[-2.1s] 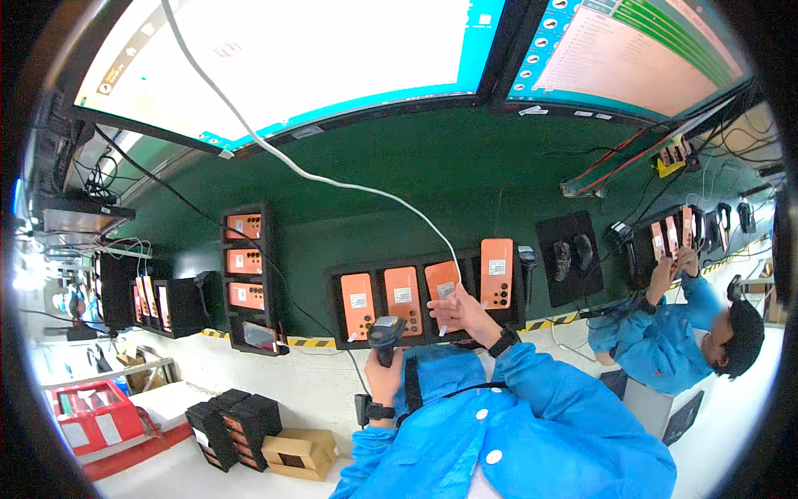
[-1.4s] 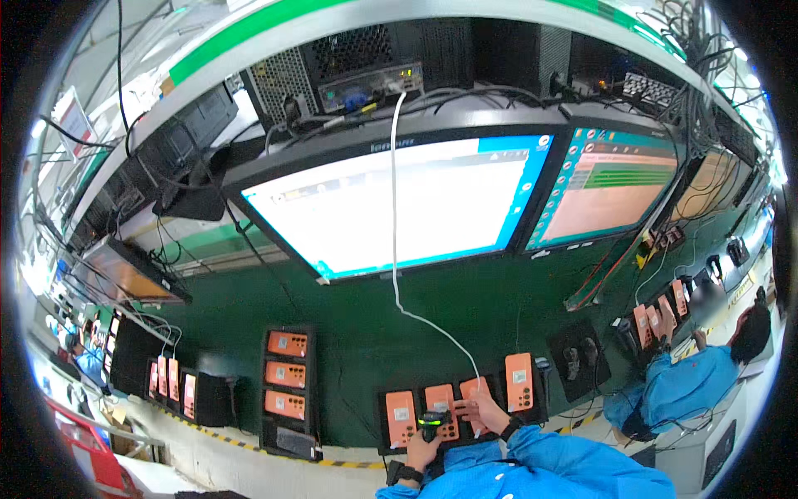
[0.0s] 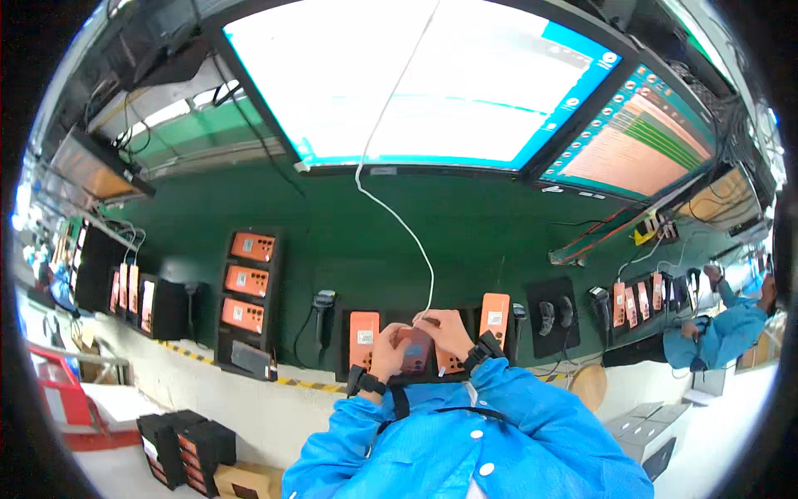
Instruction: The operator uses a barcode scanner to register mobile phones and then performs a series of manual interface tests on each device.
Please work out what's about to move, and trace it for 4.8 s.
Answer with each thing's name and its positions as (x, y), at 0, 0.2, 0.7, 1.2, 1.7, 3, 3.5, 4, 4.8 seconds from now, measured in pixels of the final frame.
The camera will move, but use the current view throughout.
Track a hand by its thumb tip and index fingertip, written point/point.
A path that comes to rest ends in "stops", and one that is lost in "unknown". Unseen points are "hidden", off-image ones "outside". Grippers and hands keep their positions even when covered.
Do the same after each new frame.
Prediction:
black barcode scanner: (519, 321) (519, 321) (519, 321) (519, 321) (519, 321) (472, 347) (522, 312) stops
white USB cable: (359, 181) (331, 194) (380, 170) stops
thin black USB cable: (501, 268) (501, 268) (502, 253) (489, 252) (481, 240) (494, 320) hidden hidden (511, 275)
orange smartphone: (413, 349) (411, 351) (405, 332) stops
orange smartphone: (494, 321) (494, 321) (489, 323) (484, 322) (487, 322) (490, 337) stops
left hand: (408, 342)/(408, 329) (406, 346)/(406, 333) (397, 317)/(389, 296) (410, 347)/(405, 321) (409, 349)/(406, 325) (416, 344)/(413, 333) (459, 351)/(435, 329) (463, 339)/(439, 329) (460, 345)/(458, 335)
right hand: (419, 323)/(419, 321) (416, 330)/(416, 328) (481, 295)/(494, 289) (485, 282)/(487, 291) (480, 284)/(483, 286) (478, 345)/(478, 344) (518, 309)/(525, 317) (527, 323)/(516, 327) (478, 325)/(476, 322)

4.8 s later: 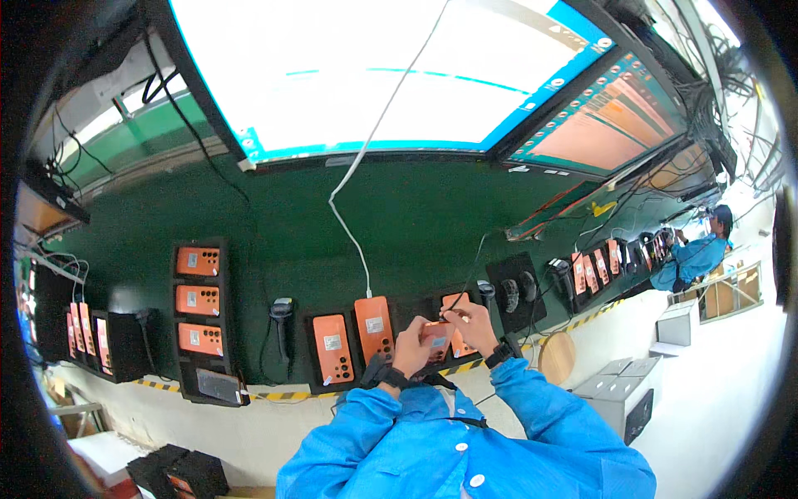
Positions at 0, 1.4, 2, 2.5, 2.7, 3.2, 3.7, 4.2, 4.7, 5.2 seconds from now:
orange smartphone: (435, 338) (425, 321) stops
orange smartphone: hidden (76, 329) (76, 329) (76, 329) (76, 329) (76, 329) (96, 337) (95, 338) (95, 347) (98, 347)
left hand: (432, 336)/(428, 326) (333, 469)/(332, 465) (259, 465)/(260, 460) (187, 456)/(190, 453) (138, 418)/(140, 414) (65, 339)/(66, 337) (99, 303)/(102, 310) (101, 293)/(102, 299) (98, 326)/(99, 314) (101, 335)/(101, 324)
right hand: (449, 314)/(446, 311) (339, 436)/(330, 424) (226, 463)/(228, 459) (125, 409)/(128, 408) (113, 391)/(114, 387) (92, 336)/(94, 324) (104, 304)/(113, 311) stops

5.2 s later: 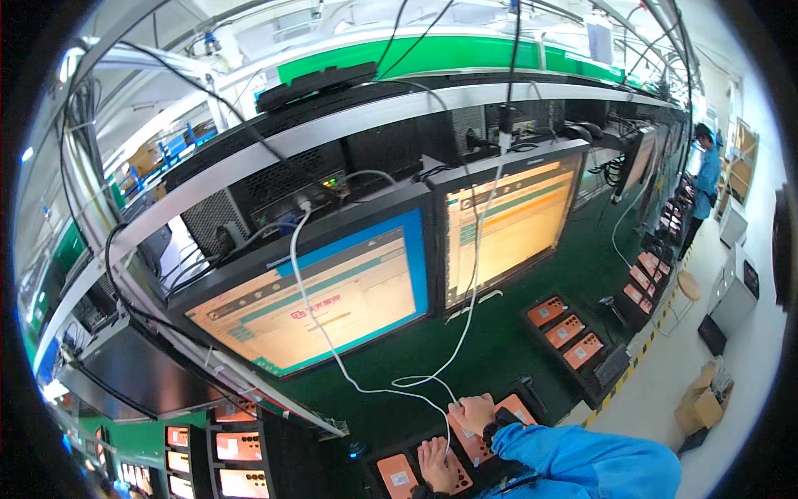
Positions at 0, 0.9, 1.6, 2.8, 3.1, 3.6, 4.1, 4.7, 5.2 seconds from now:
barcode scanner with blue light: (358, 457) (358, 457) (358, 457) (358, 457) (358, 457) (364, 460) (395, 496) (351, 480) (350, 464)
white USB cable: (339, 362) (331, 365) (302, 372) (243, 376) (326, 383) (376, 371) (357, 379) (338, 353) (334, 361)
white USB cable: (466, 324) (467, 328) (486, 358) (550, 294) (500, 314) stops
left hand: (449, 452)/(444, 441) (447, 452)/(441, 441) (388, 481)/(393, 489) (369, 404)/(374, 409) (427, 441)/(431, 443) (366, 465)/(357, 466) outside (367, 485)/(362, 488) (403, 483)/(395, 478)
right hand: (452, 407)/(463, 412) (449, 406)/(461, 414) (509, 412)/(506, 405) (474, 351)/(484, 342) (427, 436)/(417, 442) (461, 455)/(456, 465) (431, 459)/(428, 470) (389, 474)/(406, 473) (406, 465)/(407, 469)

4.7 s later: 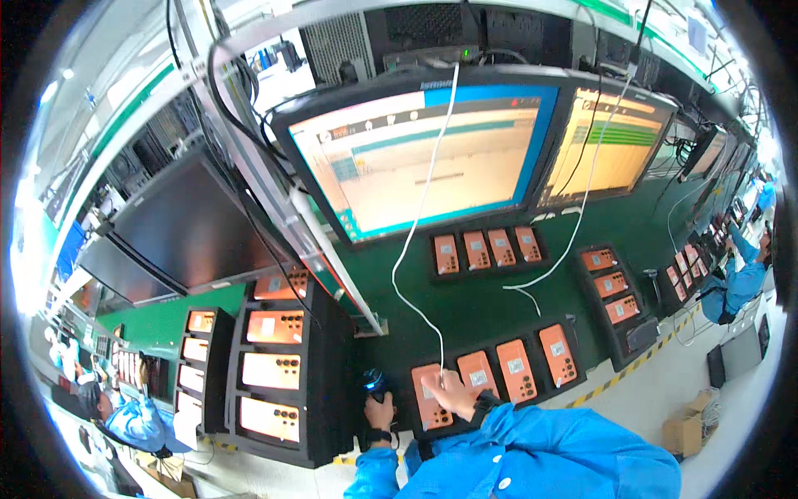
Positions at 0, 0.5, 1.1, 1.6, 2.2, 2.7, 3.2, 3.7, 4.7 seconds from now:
barcode scanner with blue light: (375, 387) (382, 366) stops
black barcode scanner: (571, 328) (571, 328) hidden hidden (566, 326) (585, 339) (582, 359) (589, 343) (569, 311)
white USB cable: (409, 237) (406, 242) (367, 269) (395, 254) (400, 229) stops
orange smartphone: (431, 397) (437, 402) (440, 407) (437, 401) (429, 368) (439, 368) stops
left hand: (391, 395)/(384, 398) (437, 394)/(430, 388) (450, 405)/(442, 399) (446, 405)/(438, 402) (460, 373)/(446, 356) (468, 374)/(454, 358) (472, 370)/(457, 355) (470, 371)/(456, 356) (472, 367)/(467, 361)
right hand: (423, 383)/(438, 386) (445, 375)/(444, 379) (446, 390)/(445, 385) (443, 397)/(445, 393) (572, 334)/(580, 328) (578, 355)/(580, 357) (577, 374)/(579, 373) (583, 356)/(581, 357) (555, 307)/(559, 302)

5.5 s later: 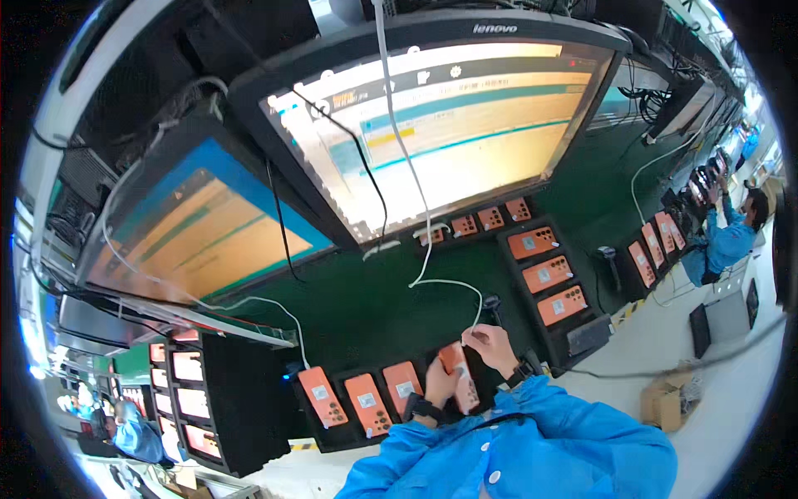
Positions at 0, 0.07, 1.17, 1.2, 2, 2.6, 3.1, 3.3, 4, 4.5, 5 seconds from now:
white USB cable: (636, 175) (636, 175) (636, 175) (636, 175) (636, 175) (636, 175) (588, 140) (580, 143) (608, 144) (600, 143) (594, 141)
orange smartphone: (652, 245) (652, 245) (652, 245) (652, 245) (652, 245) (652, 245) (652, 245) (652, 245) (657, 255) (651, 261) (644, 264)
white USB cable: (428, 237) (440, 240) (423, 286) (423, 286) (423, 286) hidden hidden hidden hidden hidden hidden
left hand: (466, 368)/(452, 354) (461, 366)/(452, 354) (449, 358)/(442, 347) (447, 357)/(436, 345) (628, 396)/(628, 392) (655, 276)/(652, 271) (616, 239)/(609, 247) (612, 237)/(608, 247) (641, 256)/(635, 248) (635, 258)/(630, 254) (629, 262)/(625, 255)
right hand: (467, 336)/(466, 338) (469, 339)/(468, 338) (515, 390)/(515, 376) (524, 395)/(524, 384) (613, 419)/(609, 419) (668, 313)/(663, 314) (662, 250)/(657, 250) (664, 238)/(659, 239) (645, 237)/(644, 221) (641, 245)/(638, 229) (641, 244)/(638, 227)

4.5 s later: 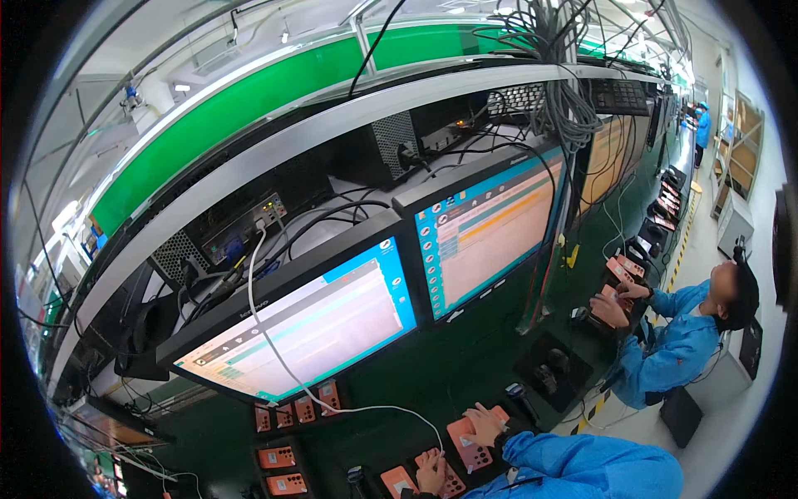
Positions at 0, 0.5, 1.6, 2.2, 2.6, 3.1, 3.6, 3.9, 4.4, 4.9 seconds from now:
white USB cable: (293, 374) (295, 370) (298, 370) (298, 370) (299, 370) (298, 371) (299, 372) (298, 372) (337, 385) (299, 401)
orange smartphone: (469, 444) (469, 444) (469, 444) (469, 444) (469, 444) (469, 444) (469, 444) (469, 444) (470, 448) (441, 475)
left hand: (442, 460)/(441, 451) (439, 461)/(438, 451) (441, 457)/(440, 451) (441, 458)/(440, 452) (441, 460)/(442, 454) (442, 461)/(442, 455) (443, 461)/(442, 457) (440, 460)/(440, 456) (444, 459)/(444, 457) (396, 497)/(385, 498)
right hand: (462, 438)/(465, 414) (462, 437)/(463, 414) (461, 437)/(465, 414) (463, 437)/(465, 414) (463, 437)/(465, 414) (462, 438)/(465, 414) (464, 437)/(465, 414) (462, 438)/(464, 414) (455, 418)/(461, 423) (491, 432)/(487, 424)

